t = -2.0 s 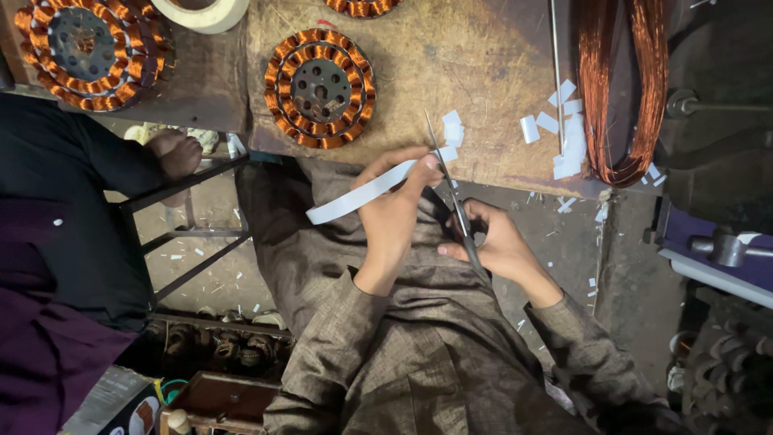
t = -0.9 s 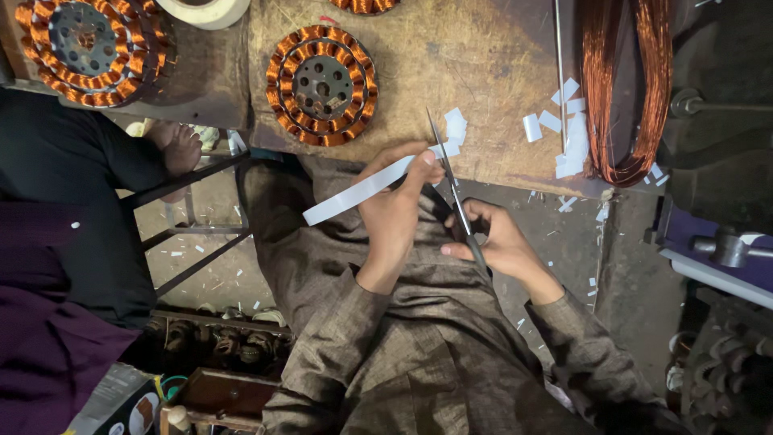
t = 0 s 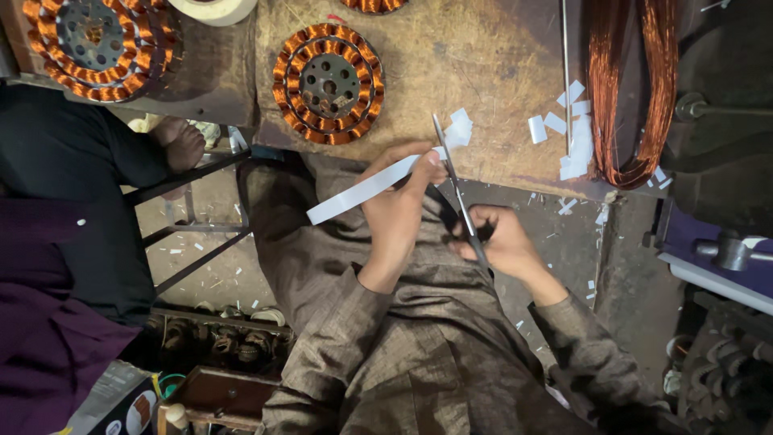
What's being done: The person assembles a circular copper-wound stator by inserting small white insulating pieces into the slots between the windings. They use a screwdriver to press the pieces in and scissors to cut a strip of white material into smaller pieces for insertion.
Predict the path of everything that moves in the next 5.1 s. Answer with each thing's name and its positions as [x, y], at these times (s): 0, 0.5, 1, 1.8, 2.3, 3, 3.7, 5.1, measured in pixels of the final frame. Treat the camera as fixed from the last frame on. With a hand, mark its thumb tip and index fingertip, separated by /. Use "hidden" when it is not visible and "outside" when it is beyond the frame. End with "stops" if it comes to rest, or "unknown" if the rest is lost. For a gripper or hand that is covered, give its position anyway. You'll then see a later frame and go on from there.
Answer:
right hand: [450, 251]/[458, 236] [447, 252]/[452, 220] [452, 252]/[457, 237] [452, 250]/[455, 230] [449, 252]/[454, 231] [450, 247]/[456, 233] [443, 247]/[457, 225] [448, 251]/[457, 233]

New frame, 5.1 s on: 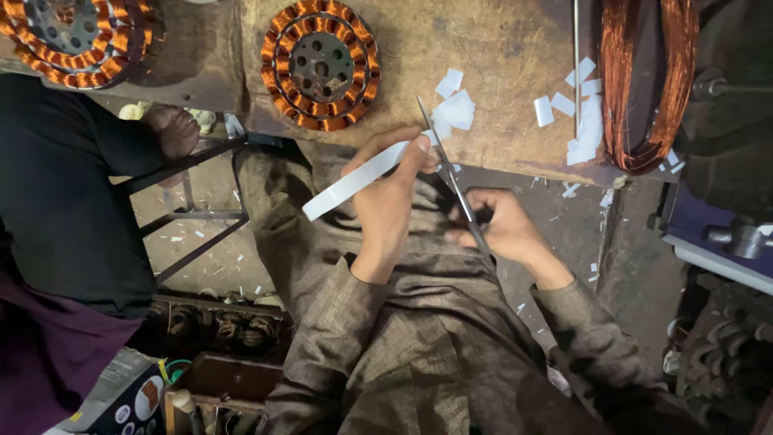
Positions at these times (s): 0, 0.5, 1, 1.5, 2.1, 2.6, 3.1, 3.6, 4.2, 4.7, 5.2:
right hand: [447, 239]/[455, 221] [444, 240]/[452, 213] [446, 241]/[453, 217] [444, 241]/[452, 216] [442, 242]/[449, 210] [444, 238]/[454, 224] [442, 243]/[445, 209] [454, 237]/[457, 224] [444, 242]/[451, 215] [450, 239]/[455, 222] [445, 241]/[452, 214]

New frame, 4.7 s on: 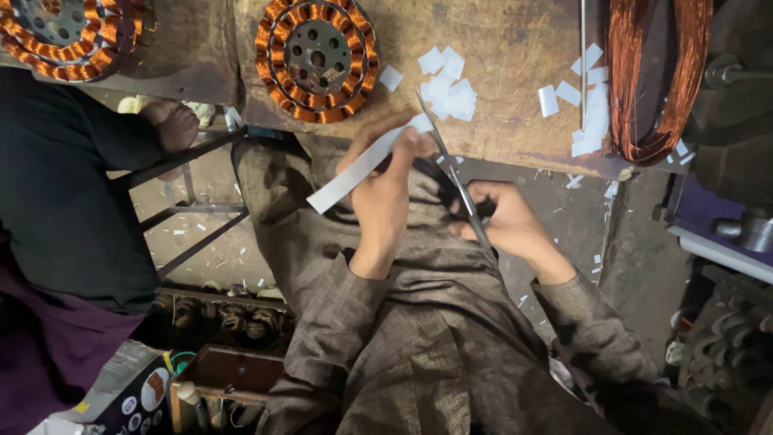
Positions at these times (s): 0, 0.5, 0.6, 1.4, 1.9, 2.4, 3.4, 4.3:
white insulating strip: [366, 163] [377, 157] [376, 157] [381, 153] [382, 151] [387, 151] [391, 148] [396, 145]

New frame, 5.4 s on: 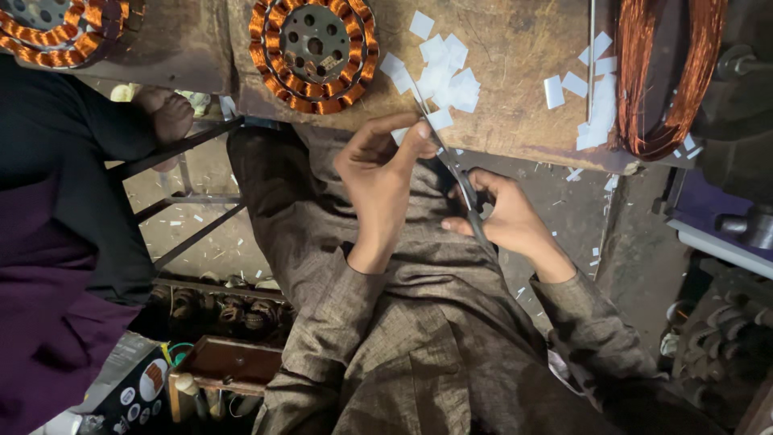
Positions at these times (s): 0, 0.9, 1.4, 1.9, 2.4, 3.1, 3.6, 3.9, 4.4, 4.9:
metal scissors with black handles: [458, 173] [459, 171] [458, 172] [460, 172] [460, 173] [463, 174] [465, 174] [486, 182] [562, 91] [518, 124]
white insulating strip: [405, 133] [431, 113] [432, 117] [434, 116] [418, 115] [436, 116] [428, 114] [442, 134] hidden hidden
left hand: [422, 127]/[417, 116] [414, 123]/[413, 111] [418, 125]/[412, 114] [421, 125]/[416, 110] [405, 121]/[402, 107] [424, 124]/[407, 117] [426, 124]/[409, 117] [438, 141]/[423, 120] [430, 150]/[418, 105] [381, 156]/[366, 154]
right hand: [446, 228]/[458, 200] [444, 226]/[456, 191] [447, 226]/[460, 202] [449, 225]/[460, 204] [447, 229]/[457, 198] [444, 228]/[467, 209] [462, 227]/[465, 210] [463, 229]/[473, 206] [511, 158]/[587, 132] [488, 194]/[521, 170]

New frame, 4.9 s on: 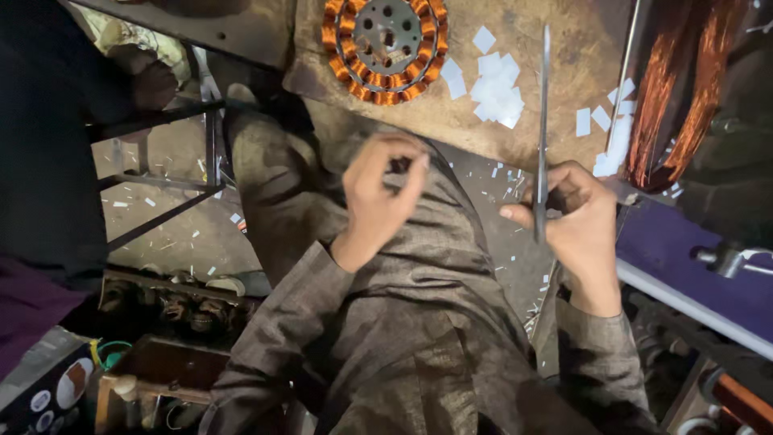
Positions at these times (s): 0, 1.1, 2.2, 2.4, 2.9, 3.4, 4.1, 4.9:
metal scissors with black handles: [541, 151] [548, 147] [486, 145] [453, 187] [445, 200] [499, 177] [566, 122] [556, 68]
small white insulating piece: hidden hidden [434, 171] [411, 146] [419, 134] [430, 150] [429, 130] [449, 175]
left hand: [425, 157]/[415, 153] [443, 181]/[451, 169] [423, 174]/[429, 165] [401, 156]/[407, 142] [413, 143]/[417, 135] [426, 156]/[426, 135] [422, 140]/[421, 127] [435, 176]/[435, 165]
right hand: [505, 208]/[538, 191] [483, 203]/[516, 185] [446, 206]/[478, 187] [442, 254]/[447, 217] [433, 259]/[448, 238] [477, 253]/[488, 232] [524, 192]/[578, 178] [458, 188]/[465, 168]

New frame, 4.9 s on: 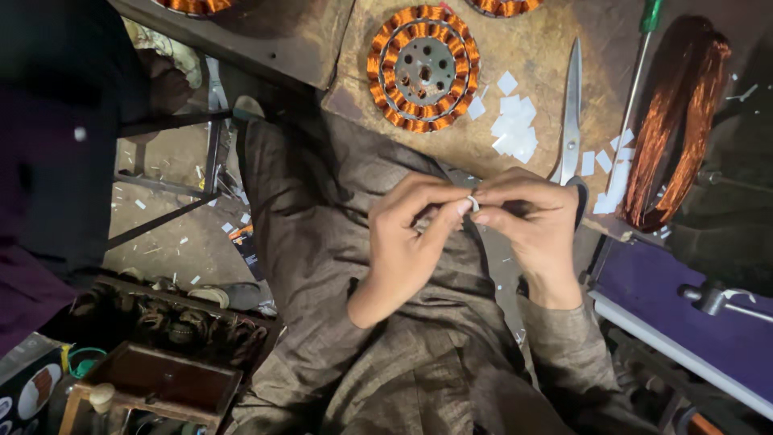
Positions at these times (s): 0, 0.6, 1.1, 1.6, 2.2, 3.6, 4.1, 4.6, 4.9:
round copper-wound stator: [423, 69] [423, 69] [431, 72] [455, 146] [459, 131] [471, 109] [484, 116] [482, 128] [487, 129]
small white insulating piece: [472, 204] [477, 208] [554, 131] [494, 159] hidden hidden [444, 222] hidden hidden
left hand: [463, 204]/[464, 194] [474, 210]/[468, 199] [436, 48]/[401, 9] [458, 164]/[460, 148] [464, 150]/[463, 133] [473, 127]/[478, 105] [474, 126]/[478, 107] [477, 146]/[486, 132] [476, 148]/[486, 135]
right hand: [476, 217]/[484, 199] [479, 207]/[483, 198] [555, 140]/[558, 137] [500, 173]/[508, 166] [505, 167]/[517, 159] [369, 184]/[366, 168] [437, 238]/[443, 217] [556, 147]/[569, 145] [566, 117]/[580, 94]

